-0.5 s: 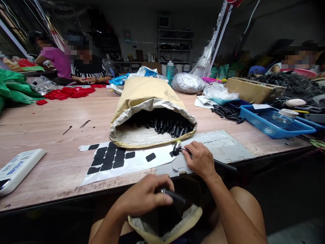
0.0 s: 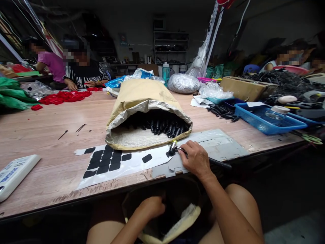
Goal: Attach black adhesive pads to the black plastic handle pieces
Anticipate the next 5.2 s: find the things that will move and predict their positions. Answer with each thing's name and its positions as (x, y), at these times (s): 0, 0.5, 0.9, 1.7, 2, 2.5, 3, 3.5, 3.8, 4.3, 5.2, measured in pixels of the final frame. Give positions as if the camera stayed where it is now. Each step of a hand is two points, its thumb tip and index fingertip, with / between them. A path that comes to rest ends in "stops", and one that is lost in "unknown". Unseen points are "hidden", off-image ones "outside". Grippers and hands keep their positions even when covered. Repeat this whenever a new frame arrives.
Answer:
small mallet with black grip: (200, 157) (200, 156) (200, 157) (199, 158) (199, 157) (177, 163) (178, 163) (203, 159) stops
right hand: (181, 151)/(181, 150) (181, 151)/(181, 150) (181, 150)/(181, 150) (181, 151)/(181, 150) (183, 150)/(181, 149) (168, 153)/(163, 146) (169, 152)/(164, 145) (188, 148)/(184, 146) (163, 157)/(164, 152) (160, 155)/(164, 158) (159, 157)/(162, 157)

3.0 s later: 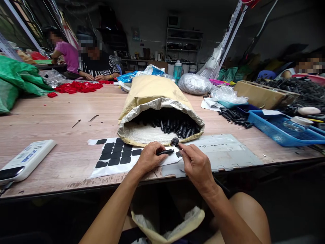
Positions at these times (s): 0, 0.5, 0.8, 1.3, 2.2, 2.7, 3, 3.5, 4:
small mallet with black grip: (196, 164) (218, 163) (216, 162) (216, 162) (216, 162) (216, 162) (218, 163) (197, 171) (219, 162)
right hand: (182, 151)/(177, 144) (199, 150)/(195, 147) (174, 156)/(176, 151) (170, 154)/(174, 156) (170, 155)/(173, 156) (179, 154)/(181, 148) (205, 154)/(206, 155) (192, 159)/(183, 149) (207, 151)/(203, 146)

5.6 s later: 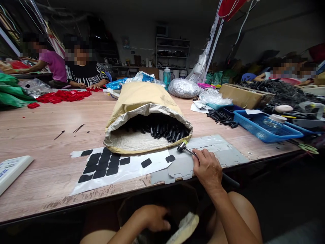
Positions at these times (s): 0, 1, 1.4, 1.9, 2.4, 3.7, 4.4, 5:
small mallet with black grip: hidden (208, 165) (206, 165) (206, 164) (179, 177) (202, 164) stops
black plastic handle piece: hidden (155, 134) (154, 152) (155, 159) stops
left hand: (172, 243)/(175, 228) (155, 135)/(155, 136) (156, 153)/(157, 148) (154, 163)/(153, 159) (154, 164)/(156, 161) (152, 154)/(150, 163) (151, 154)/(150, 163) (152, 158)/(153, 162)

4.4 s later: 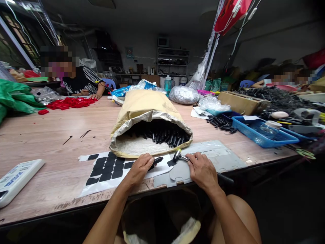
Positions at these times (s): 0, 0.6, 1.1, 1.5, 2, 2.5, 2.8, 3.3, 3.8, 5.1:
small mallet with black grip: (203, 167) (202, 167) (198, 163) (198, 163) (200, 165) (201, 166) (201, 166) (200, 167) (183, 167) (197, 165)
black plastic handle piece: hidden hidden hidden hidden hidden hidden hidden (154, 152) (154, 161) (155, 162)
left hand: (154, 158)/(153, 167) (155, 161)/(156, 166) stops
right hand: (190, 162)/(187, 156) (183, 162)/(180, 150) (162, 165)/(163, 167) (165, 166)/(164, 162) (185, 161)/(185, 156) (186, 162)/(185, 155) (186, 161)/(185, 155) (186, 161)/(185, 156) (173, 161)/(169, 155) (184, 157)/(180, 153)

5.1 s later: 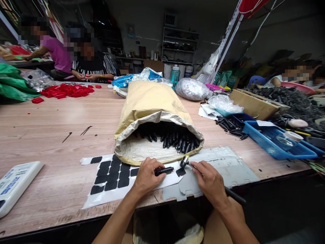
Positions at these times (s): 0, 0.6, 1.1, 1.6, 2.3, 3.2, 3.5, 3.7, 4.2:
small mallet with black grip: (212, 181) (213, 177) (213, 177) (213, 177) (214, 178) (210, 182) (197, 190) (197, 192) (201, 193)
black plastic handle piece: hidden hidden hidden hidden (179, 149) (165, 171) stops
left hand: (163, 174)/(165, 170) (168, 178)/(168, 176) unknown
right hand: (195, 168)/(191, 163) (197, 168)/(193, 162) (197, 168)/(193, 162) (197, 167)/(193, 162) (197, 168)/(193, 162) (195, 169)/(190, 161) (182, 175)/(176, 166) (183, 178)/(176, 167) (187, 177)/(180, 167)

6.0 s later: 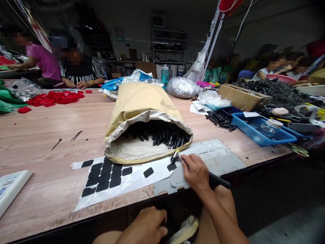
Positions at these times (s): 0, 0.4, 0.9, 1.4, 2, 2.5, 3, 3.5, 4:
small mallet with black grip: (200, 170) (201, 170) (201, 170) (201, 171) (199, 172) (181, 183) (186, 184) (203, 169) (204, 169)
black plastic handle piece: hidden hidden hidden (152, 155) (156, 168) stops
left hand: (163, 230)/(167, 226) (168, 211)/(171, 203) (157, 141)/(156, 144) (149, 158)/(150, 157) (156, 172)/(157, 168) (157, 172)/(155, 171) (156, 171)/(157, 169) stops
right hand: (185, 161)/(182, 156) (185, 161)/(182, 156) (185, 161)/(182, 157) (185, 162)/(182, 157) (185, 161)/(181, 155) (168, 173)/(160, 164) (174, 171)/(167, 163) (189, 160)/(185, 156) (188, 160)/(186, 155)

